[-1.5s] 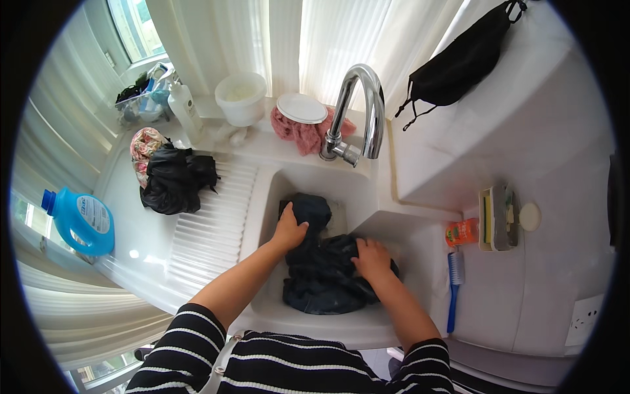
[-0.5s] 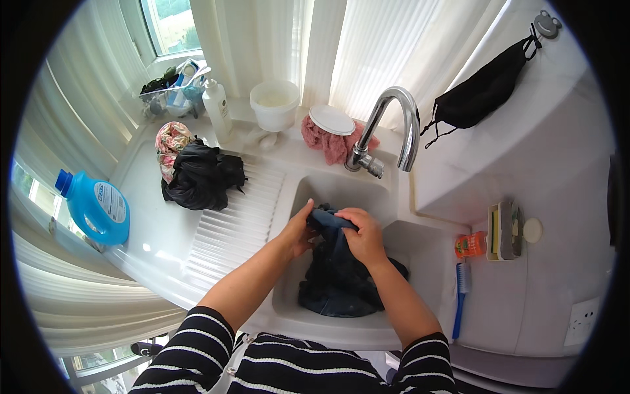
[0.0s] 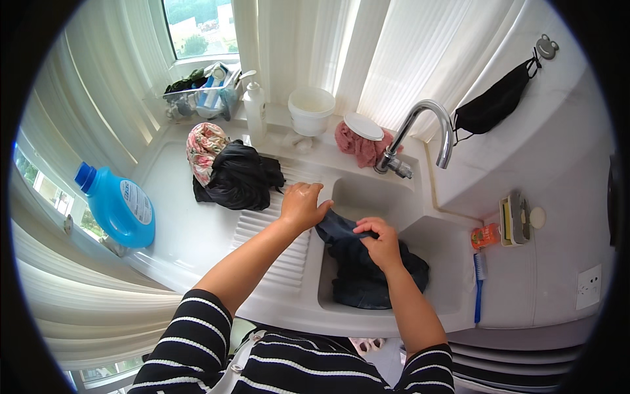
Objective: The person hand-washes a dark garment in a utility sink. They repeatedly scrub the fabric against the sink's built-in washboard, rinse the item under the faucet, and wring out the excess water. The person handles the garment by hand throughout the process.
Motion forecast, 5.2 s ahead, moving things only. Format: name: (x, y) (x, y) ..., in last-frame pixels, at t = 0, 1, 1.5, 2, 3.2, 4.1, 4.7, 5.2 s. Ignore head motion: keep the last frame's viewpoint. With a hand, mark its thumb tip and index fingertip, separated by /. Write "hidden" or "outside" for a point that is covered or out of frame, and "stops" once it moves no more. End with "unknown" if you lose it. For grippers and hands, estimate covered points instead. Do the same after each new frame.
dark blue garment: (362, 264) (322, 238) (354, 243) (327, 230) (310, 237) (315, 238) (320, 246) (310, 243)
left hand: (329, 204)/(319, 189) (271, 205)/(259, 190) (259, 183)/(256, 183) (248, 198)/(243, 197) (282, 219)/(279, 196) (254, 186)/(251, 186) (261, 184)/(251, 188) (248, 176)/(245, 154)
right hand: (362, 237)/(357, 231) (317, 243)/(312, 215) (409, 242)/(411, 232) (389, 266)/(392, 256) (286, 280)/(291, 272) (312, 111)/(312, 107) (311, 118)/(311, 116) (283, 168)/(275, 161)

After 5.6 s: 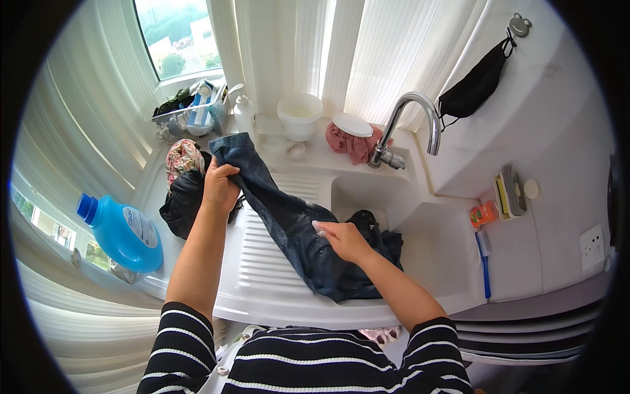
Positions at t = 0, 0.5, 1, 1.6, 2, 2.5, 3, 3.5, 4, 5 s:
dark blue garment: (310, 241) (331, 251) (315, 222) (341, 223) (344, 227) (347, 232) (350, 236) stops
left hand: (237, 170)/(232, 145) (316, 240)/(311, 210) (269, 194)/(273, 188) (289, 188)/(279, 188) (285, 182)/(277, 189) (288, 201)/(279, 207) (286, 225)/(278, 227) (289, 237)/(283, 240) (293, 239)/(284, 244) (295, 215)/(293, 197)
right hand: (320, 234)/(314, 224) (332, 248)/(342, 229) (312, 193)/(323, 190) (297, 199)/(302, 198) (296, 196)/(301, 197) (293, 218)/(298, 218) (293, 234)/(297, 234) (293, 252)/(298, 249) (297, 254)/(302, 251) (309, 209)/(319, 206)

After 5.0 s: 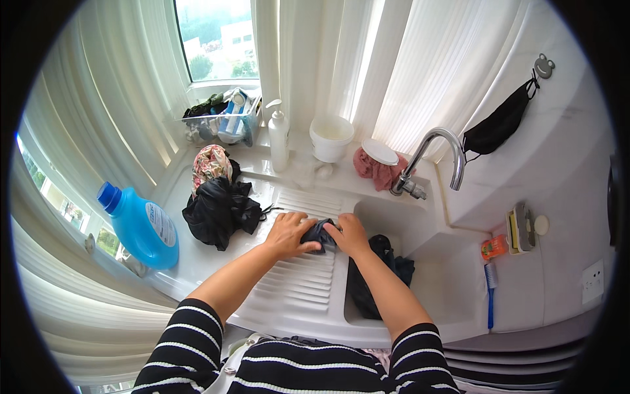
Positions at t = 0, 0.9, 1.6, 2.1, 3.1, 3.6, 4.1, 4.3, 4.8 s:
dark blue garment: (366, 264) (357, 255) (358, 258) (351, 242) (354, 261) (334, 255) (337, 259) (337, 268) (336, 257)
left hand: (315, 235)/(314, 217) (299, 241)/(298, 232) (311, 233)/(323, 227) (272, 262)/(279, 255) (289, 292)/(295, 280) (291, 285)/(298, 275) stops
right hand: (328, 229)/(338, 227) (346, 213)/(358, 218) (343, 227)/(354, 214) (361, 195)/(362, 212) (302, 275)/(307, 266) (322, 219)/(329, 216) (308, 230)/(315, 226) (308, 250)/(314, 243) (321, 225)/(330, 228)

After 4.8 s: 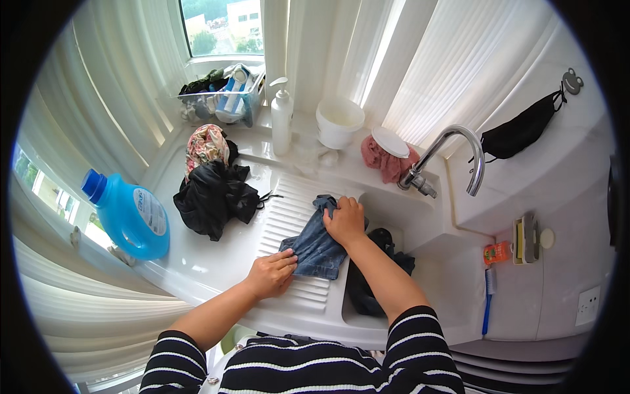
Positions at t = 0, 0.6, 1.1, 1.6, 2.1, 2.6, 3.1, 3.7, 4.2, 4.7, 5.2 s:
dark blue garment: (337, 251) (355, 230) (343, 252) (358, 253) (358, 235) (365, 251) (369, 249) (369, 262) (369, 265) (369, 261) (372, 257)
left hand: (288, 274)/(295, 267) (274, 258)/(280, 250) (282, 205)/(277, 197) (324, 212)/(311, 208) (291, 198)/(292, 212) (303, 208)/(297, 202) (310, 206)/(306, 201) (299, 278)/(290, 275) (297, 265)/(290, 263) (299, 255)/(292, 255) (309, 232)/(299, 240)
right hand: (323, 215)/(332, 219) (368, 196)/(368, 206) (351, 239)/(348, 240) (350, 247)/(354, 252) (380, 210)/(376, 214) (317, 222)/(326, 218) (317, 221)/(327, 200) (306, 282)/(311, 278) (304, 281)/(310, 259) (303, 264)/(312, 263) (309, 238)/(316, 238)

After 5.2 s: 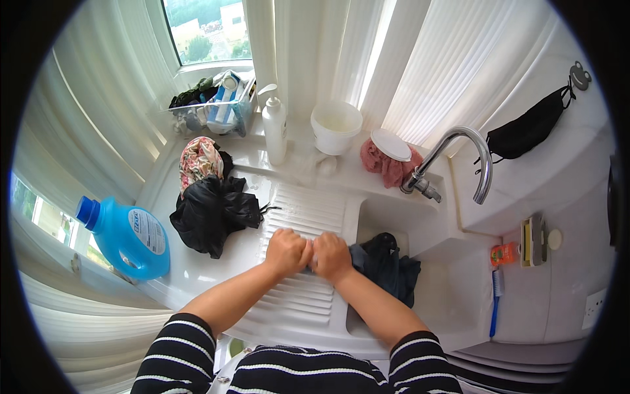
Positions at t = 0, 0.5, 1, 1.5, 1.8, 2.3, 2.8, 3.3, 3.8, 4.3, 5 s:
left hand: (310, 243)/(299, 252) (309, 227)/(304, 232) (308, 215)/(300, 222) (305, 204)/(298, 204) (302, 272)/(294, 274) (303, 276)/(294, 276) (298, 283)/(291, 282) (304, 276)/(296, 275) (302, 276)/(297, 271) (307, 270)/(297, 268) (310, 214)/(303, 217)
right hand: (310, 249)/(317, 249) (316, 232)/(317, 229) (313, 232)/(320, 234) (316, 217)/(322, 217) (307, 286)/(311, 282) (310, 284)/(310, 275) (308, 297)/(309, 290) (307, 289)/(310, 281) (308, 286)/(310, 277) (310, 274)/(318, 274) (319, 222)/(324, 223)

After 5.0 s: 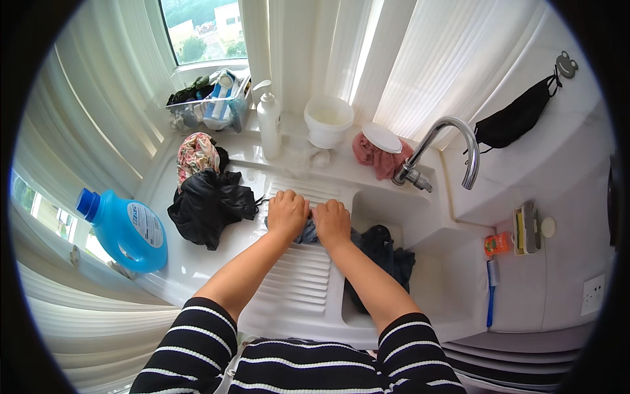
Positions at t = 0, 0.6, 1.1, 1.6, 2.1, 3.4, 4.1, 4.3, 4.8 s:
dark blue garment: (372, 254) (370, 261) (364, 261) (365, 266) (373, 252) (362, 254) (364, 256) (349, 248) (366, 255)
left hand: (307, 206)/(300, 209) (305, 254)/(297, 255) (296, 229)/(284, 235) (291, 238)/(284, 236) (294, 245)/(292, 233) (299, 254)/(290, 244) (299, 257)/(296, 248) stops
right hand: (315, 214)/(321, 215) (311, 257)/(316, 254) (340, 224)/(340, 222) (366, 253)/(370, 247) (423, 219)/(407, 225) (297, 227)/(305, 223) (298, 239)/(307, 235) (333, 210)/(341, 209) (303, 229)/(311, 223)

